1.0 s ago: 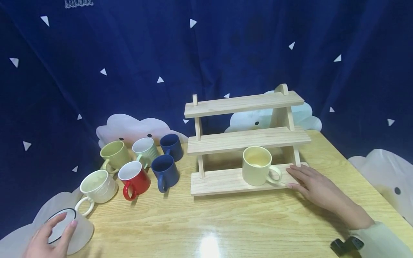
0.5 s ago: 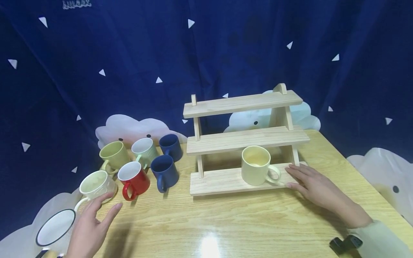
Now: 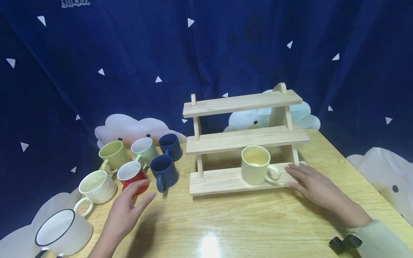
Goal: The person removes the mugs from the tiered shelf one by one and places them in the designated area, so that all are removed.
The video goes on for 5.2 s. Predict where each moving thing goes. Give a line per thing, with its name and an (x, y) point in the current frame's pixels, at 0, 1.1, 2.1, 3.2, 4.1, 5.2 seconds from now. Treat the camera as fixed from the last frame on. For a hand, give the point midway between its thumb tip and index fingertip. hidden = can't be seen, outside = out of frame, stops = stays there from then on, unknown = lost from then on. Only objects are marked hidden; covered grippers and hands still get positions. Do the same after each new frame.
pale yellow mug: (256, 166) (256, 166) (256, 166) (255, 166) (249, 173) (244, 174)
left hand: (155, 187) (231, 184) (273, 181) (280, 177) (255, 189) (237, 185)

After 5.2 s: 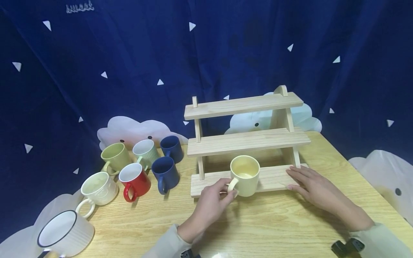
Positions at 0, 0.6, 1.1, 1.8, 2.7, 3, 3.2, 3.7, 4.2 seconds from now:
pale yellow mug: (245, 176) (240, 176) (226, 178) (195, 177) (145, 192) (128, 201) (122, 206) (115, 215) (118, 213)
left hand: (238, 187) (230, 184) (214, 185) (182, 189) (131, 209) (118, 220) (112, 225) (106, 230) (109, 230)

